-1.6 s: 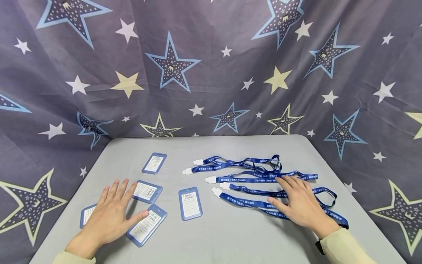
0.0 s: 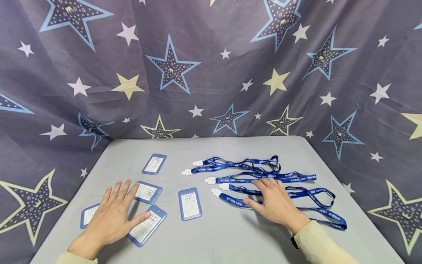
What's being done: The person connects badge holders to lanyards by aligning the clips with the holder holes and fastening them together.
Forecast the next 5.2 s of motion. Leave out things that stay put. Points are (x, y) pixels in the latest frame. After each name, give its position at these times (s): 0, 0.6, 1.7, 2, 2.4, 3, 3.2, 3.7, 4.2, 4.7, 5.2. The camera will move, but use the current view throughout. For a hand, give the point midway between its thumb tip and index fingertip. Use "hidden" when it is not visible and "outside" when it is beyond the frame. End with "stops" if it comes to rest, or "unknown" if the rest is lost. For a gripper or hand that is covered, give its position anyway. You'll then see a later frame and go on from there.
blue lanyard with white clip: (310, 219) (310, 219) (310, 219) (310, 219) (310, 219) (283, 209) stops
right hand: (242, 189) (234, 191) (215, 192) (212, 192) (212, 194) (212, 199) (213, 197) (213, 198) stops

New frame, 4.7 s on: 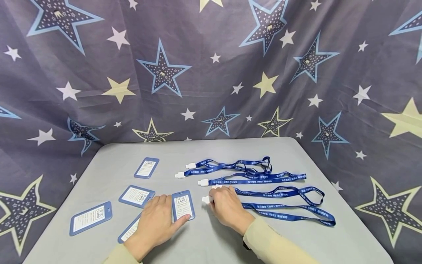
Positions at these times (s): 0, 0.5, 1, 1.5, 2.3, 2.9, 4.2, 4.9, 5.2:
left hand: (175, 206) (180, 205) (179, 208) (176, 213) (174, 215) (172, 219) (173, 214) stops

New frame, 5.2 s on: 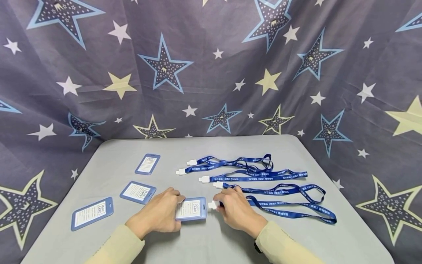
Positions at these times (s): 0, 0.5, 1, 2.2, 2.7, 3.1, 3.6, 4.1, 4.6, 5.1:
blue badge holder: (190, 209) (190, 209) (190, 209) (191, 211) (191, 211) (192, 211) (193, 213) (193, 213) (191, 217) (189, 219)
left hand: (177, 209) (178, 210) (178, 210) (178, 214) (178, 215) (179, 215) (179, 216) (178, 217) (177, 220) (176, 221)
right hand: (210, 203) (210, 204) (209, 205) (208, 207) (208, 207) (208, 207) (207, 208) (207, 209) (207, 211) (207, 207)

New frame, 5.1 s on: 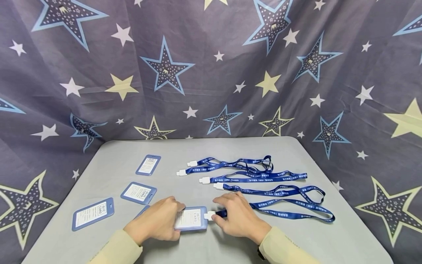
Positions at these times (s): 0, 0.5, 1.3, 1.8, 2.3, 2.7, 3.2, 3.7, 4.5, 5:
left hand: (176, 221) (174, 224) (174, 221) (185, 210) (188, 209) stops
right hand: (208, 207) (209, 206) (209, 208) (210, 207) (211, 206) (212, 205) (213, 202) (213, 198) (215, 194) (215, 191)

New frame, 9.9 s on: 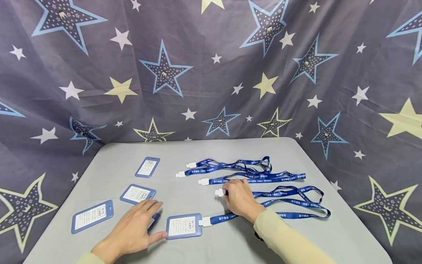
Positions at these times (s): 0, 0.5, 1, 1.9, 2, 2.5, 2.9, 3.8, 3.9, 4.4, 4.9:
blue badge holder: (155, 219) (155, 219) (155, 219) (143, 227) (143, 226) (143, 226) (143, 226) (152, 219) (154, 218) (159, 216) (166, 213)
left hand: (161, 216) (153, 215) (145, 217) (138, 228) (137, 228) (135, 230) (134, 233) (142, 220) (144, 219) (151, 217) (157, 215)

